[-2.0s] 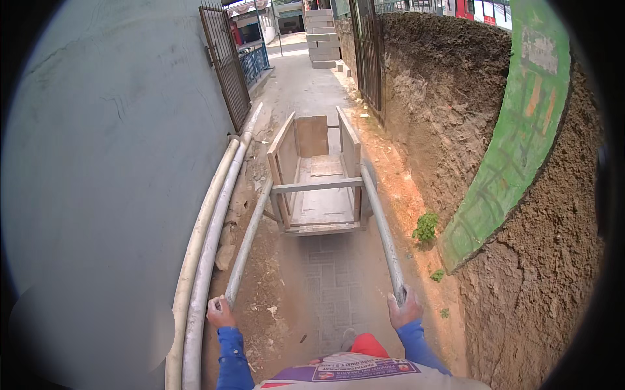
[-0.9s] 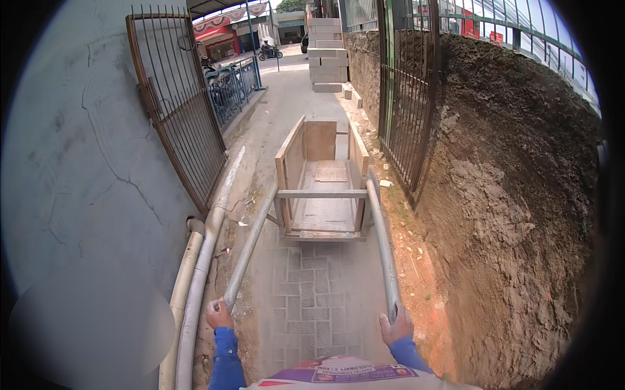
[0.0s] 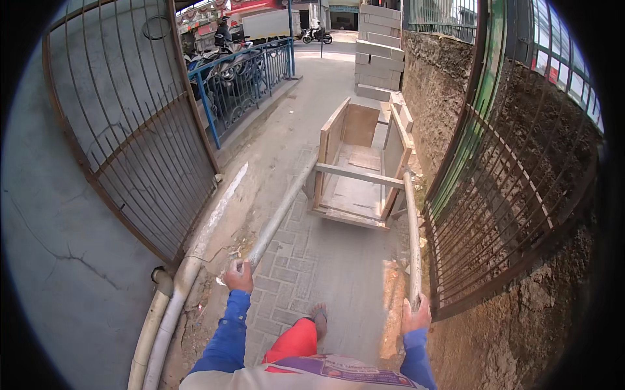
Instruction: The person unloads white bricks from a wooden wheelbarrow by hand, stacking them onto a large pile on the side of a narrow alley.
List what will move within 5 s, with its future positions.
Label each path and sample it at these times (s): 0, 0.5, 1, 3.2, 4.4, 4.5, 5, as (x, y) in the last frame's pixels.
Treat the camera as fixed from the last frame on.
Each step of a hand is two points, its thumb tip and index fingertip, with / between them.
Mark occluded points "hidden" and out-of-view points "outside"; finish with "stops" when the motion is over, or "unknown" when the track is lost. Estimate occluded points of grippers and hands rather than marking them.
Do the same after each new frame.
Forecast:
wooden wheelbarrow cart with metal handles: (361, 168) (371, 103) (379, 78) (355, 47) (355, 60) (356, 62) (358, 66)
left hand: (248, 262)/(245, 265) (292, 160)/(289, 165) (323, 113)/(319, 118) (355, 60)/(355, 59) (292, 116)/(288, 120) (299, 113)/(295, 118) (328, 89)/(325, 93)
right hand: (408, 304)/(422, 295) (417, 186)/(425, 183) (414, 132)/(421, 131) (376, 58)/(379, 61) (353, 69)/(361, 71) stops

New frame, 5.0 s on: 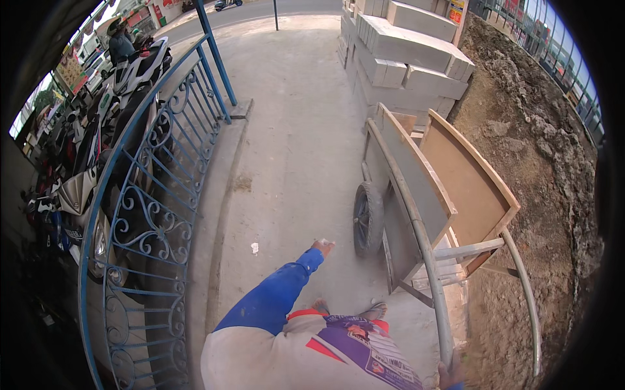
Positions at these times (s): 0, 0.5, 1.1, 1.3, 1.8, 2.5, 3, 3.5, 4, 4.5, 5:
wooden wheelbarrow cart with metal handles: (435, 207) (429, 222) (428, 219) (434, 220) (439, 211) (436, 206) (437, 208) (435, 203) (438, 209) (439, 212) (396, 186)
left hand: (334, 244)/(328, 245) (290, 288)/(288, 290) (298, 253)/(293, 256) (303, 257)/(297, 262) (293, 274)/(291, 275) (290, 274)/(287, 278) (296, 272)/(293, 277) (294, 273)/(292, 278) (298, 272)/(293, 276) (294, 274)/(289, 279) (282, 266)/(280, 272)
right hand: (439, 365)/(454, 350) (442, 366)/(458, 350) (442, 365)/(458, 350) (443, 366)/(458, 350) (451, 366)/(460, 348) (451, 365)/(459, 346) (450, 364)/(461, 345) (451, 364)/(460, 346) (451, 365)/(461, 347) (454, 348)/(466, 331) (458, 211)/(477, 205)

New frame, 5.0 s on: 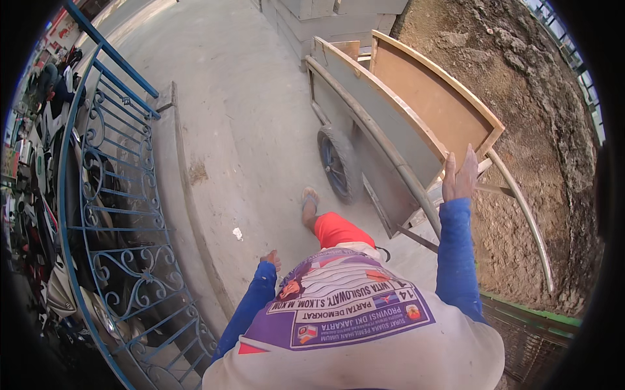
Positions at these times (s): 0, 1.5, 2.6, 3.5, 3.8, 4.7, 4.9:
small plywood board: hidden (356, 65) (360, 137) (353, 68) (347, 74) (351, 66) (353, 67)
left hand: (274, 249)/(275, 254) outside outside outside outside outside outside
right hand: (451, 155)/(470, 144) (387, 72)/(390, 79) (371, 151)/(378, 161) (341, 57)/(345, 72) (336, 61)/(335, 74) (338, 61)/(340, 72) (346, 69)/(349, 80)

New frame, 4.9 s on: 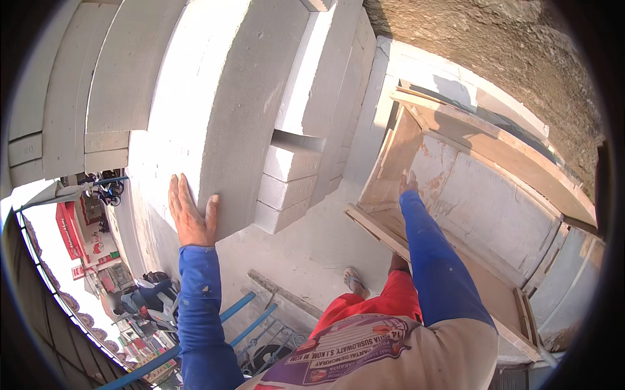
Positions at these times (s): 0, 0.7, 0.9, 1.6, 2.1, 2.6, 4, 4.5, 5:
white concrete brick: (242, 117) (242, 117) (241, 114) (237, 125) (282, 115) (484, 232) (434, 219) stops
left hand: (215, 198)/(181, 175) (202, 220)/(213, 209) (215, 205)/(229, 181) (222, 216)/(241, 210) (204, 178)/(180, 159) (209, 178)/(173, 161) (175, 191)/(153, 173) stops
right hand: (401, 171)/(411, 170) (354, 192)/(372, 175) (300, 179)/(319, 154) (232, 100)/(270, 45) (269, 102)/(321, 39) (470, 219)/(495, 128) (438, 227)/(428, 210) (432, 224)/(427, 216) (438, 226)/(433, 216)

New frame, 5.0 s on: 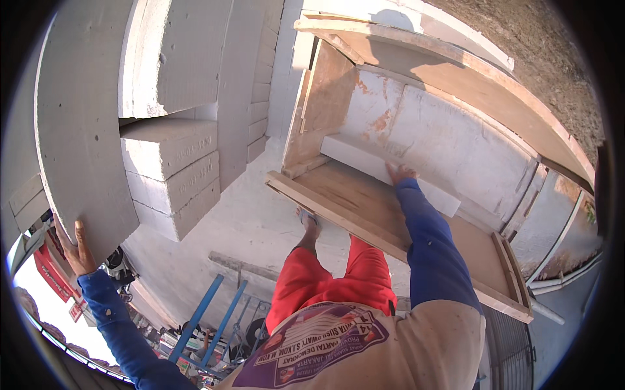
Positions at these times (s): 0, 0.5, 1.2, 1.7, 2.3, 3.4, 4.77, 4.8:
white concrete brick: (83, 127) (83, 127) (83, 127) (73, 120) (75, 125) (81, 139) (444, 179) (443, 175)
left hand: (75, 222)/(56, 211) (74, 224)/(55, 214) (65, 259)/(54, 242) (87, 252)/(83, 245) (101, 241)/(94, 244) (90, 252)/(76, 227) (78, 180)/(56, 180) (77, 181)/(55, 181)
right hand: (394, 175)/(386, 163) (389, 176)/(384, 161) (141, 0)/outside (67, 160)/(94, 99) (65, 173)/(100, 113) (80, 134)/(83, 42) (456, 208)/(451, 155) (454, 204)/(447, 153)

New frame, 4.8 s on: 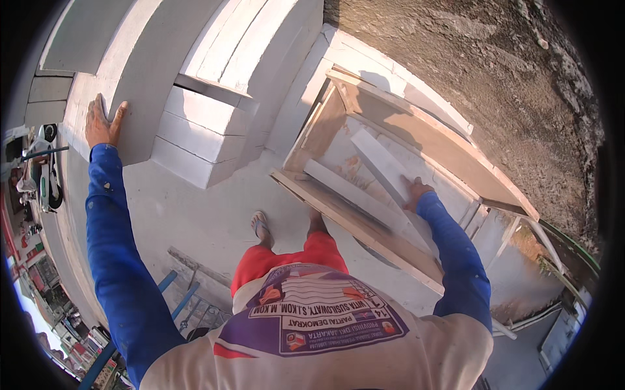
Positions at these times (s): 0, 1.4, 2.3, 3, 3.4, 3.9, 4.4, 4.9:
white concrete brick: (398, 187) (357, 186) (326, 182) stops
white concrete brick: (88, 27) (88, 27) (88, 27) outside outside outside outside outside
left hand: (125, 103)/(98, 93) (114, 110)/(89, 101) (127, 113)/(96, 105) (68, 60)/(74, 58) (85, 71)/(88, 55) (136, 116)/(104, 97) (139, 119)/(110, 95) (139, 110)/(112, 90)
right hand: (405, 210)/(403, 176) (346, 190)/(351, 177) (303, 94)/(313, 83) (154, 47)/(177, 16) unknown

